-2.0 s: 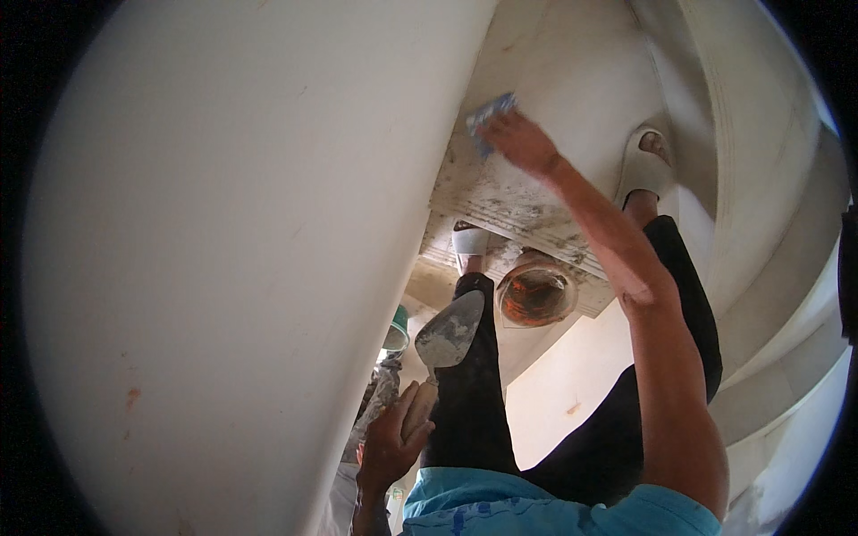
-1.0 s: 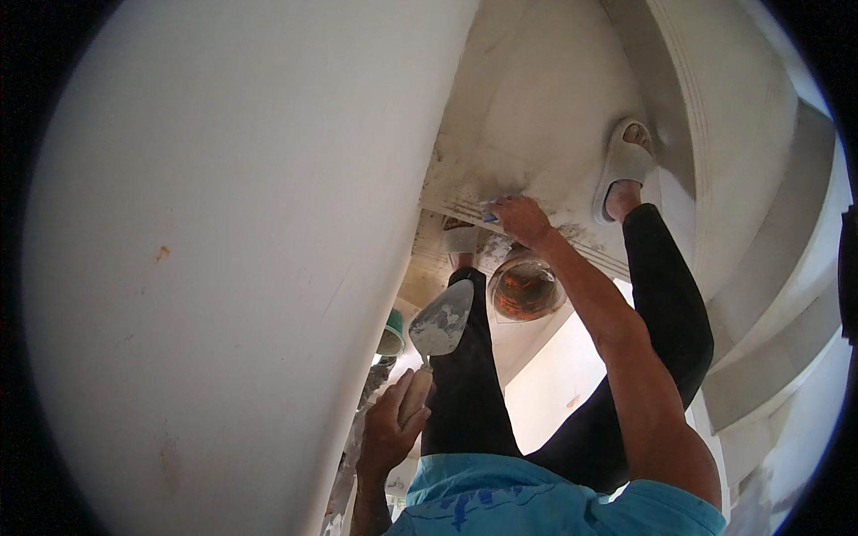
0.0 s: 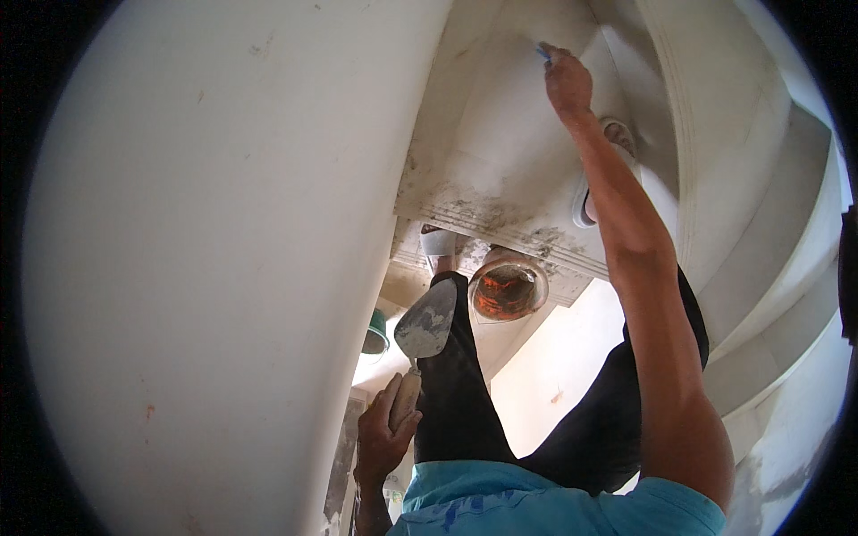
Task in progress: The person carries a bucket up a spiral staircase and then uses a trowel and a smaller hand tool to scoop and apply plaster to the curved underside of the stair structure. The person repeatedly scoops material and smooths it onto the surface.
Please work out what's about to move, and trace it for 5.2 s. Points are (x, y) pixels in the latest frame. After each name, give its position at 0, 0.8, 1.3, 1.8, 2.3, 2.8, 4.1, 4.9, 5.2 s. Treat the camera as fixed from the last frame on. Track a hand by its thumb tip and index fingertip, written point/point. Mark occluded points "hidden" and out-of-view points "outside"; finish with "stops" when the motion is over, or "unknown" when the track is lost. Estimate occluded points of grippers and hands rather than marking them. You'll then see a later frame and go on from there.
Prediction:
pointed metal trowel with wooden handle: (421, 335) (409, 340) (411, 330) (406, 328) (404, 317) (394, 321) (458, 299) (438, 280) (431, 278)
small blue plastic scraper: (546, 54) (528, 131) (709, 234) (693, 229) (697, 225) (695, 219) (603, 290) (606, 126) (567, 198)
left hand: (419, 414)/(398, 376) (404, 417)/(383, 380) (396, 400)/(381, 360) (389, 405)/(374, 365) (388, 392)/(375, 352) (379, 394)/(364, 357) (465, 343)/(458, 322) (456, 326)/(441, 308) (452, 320)/(437, 303)
right hand: (547, 60)/(543, 45) (531, 145)/(523, 131) (708, 244)/(714, 230) (694, 238)/(701, 230) (700, 231)/(702, 237) (689, 231)/(695, 213) (597, 298)/(603, 282) (605, 136)/(607, 123) (569, 216)/(562, 203)

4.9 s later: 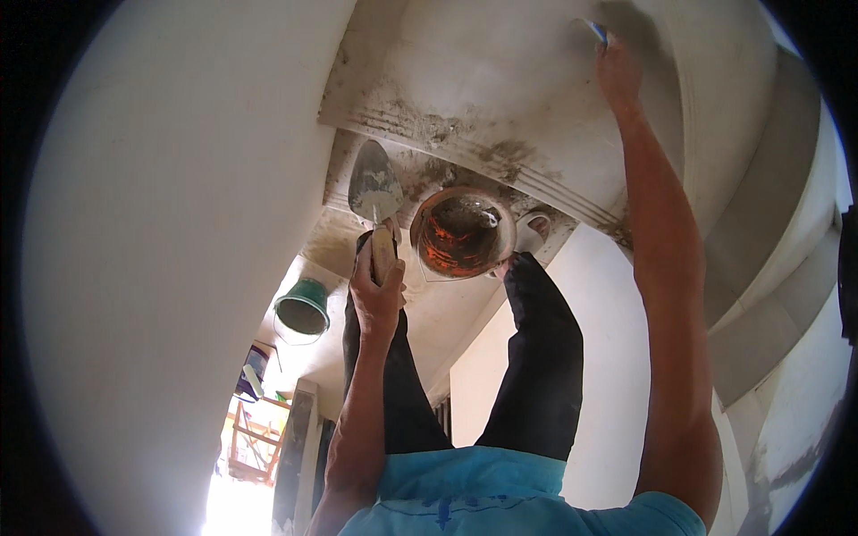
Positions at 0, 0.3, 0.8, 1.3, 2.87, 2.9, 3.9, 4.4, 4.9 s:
pointed metal trowel with wooden handle: (377, 201) (368, 197) (364, 199) (360, 200) (373, 200) (371, 199) (349, 207) (352, 206) (364, 205)
small blue plastic scraper: (598, 33) (551, 114) (517, 118) (480, 193) (524, 212) (533, 211) (426, 134) (473, 141) (466, 121)
left hand: (399, 266)/(381, 243) (394, 257)/(375, 236) (392, 256)/(378, 235) (388, 256)/(377, 238) (396, 251)/(383, 236) (395, 251)/(382, 237) (383, 252)/(372, 240) (384, 253)/(373, 239) (390, 254)/(376, 238)
right hand: (597, 44)/(599, 32) (554, 136)/(544, 119) (525, 130)/(513, 107) (490, 207)/(471, 189) (535, 220)/(527, 197) (537, 219)/(531, 196) (440, 155)/(419, 145) (490, 159)/(468, 140) (482, 138)/(465, 117)

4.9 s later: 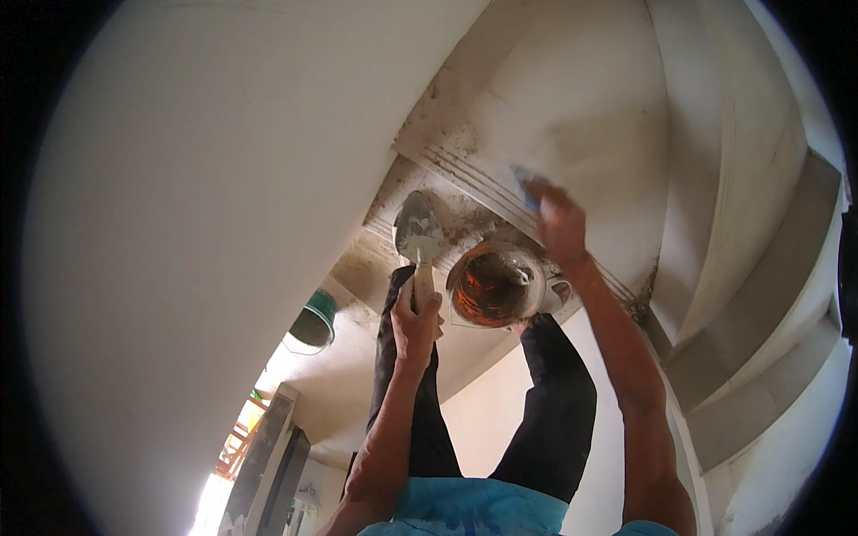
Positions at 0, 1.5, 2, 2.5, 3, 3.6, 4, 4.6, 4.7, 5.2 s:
pointed metal trowel with wooden handle: (420, 243) (456, 255) (459, 261) (465, 267) (464, 270) (467, 269) (479, 286) (485, 295) (487, 295) (494, 305)
small blue plastic scraper: (531, 188) (430, 125) (448, 118) (453, 106) (414, 161) (443, 142) (455, 177) (479, 157) (489, 203) (465, 169)
left hand: (437, 296)/(423, 276) (454, 312)/(440, 284) (458, 314)/(445, 288) (463, 319)/(451, 293) (465, 320)/(449, 295) (463, 322)/(451, 294) (467, 337)/(457, 313) (471, 343)/(464, 326) (470, 342)/(463, 323) (478, 349)/(474, 324)
right hand: (541, 206)/(532, 184) (449, 144)/(429, 136) (451, 142)/(436, 129) (456, 128)/(439, 114) (422, 186)/(407, 174) (445, 164)/(427, 153) (462, 201)/(445, 188) (478, 179)/(463, 162) (488, 226)/(473, 209) (462, 194)/(447, 174)

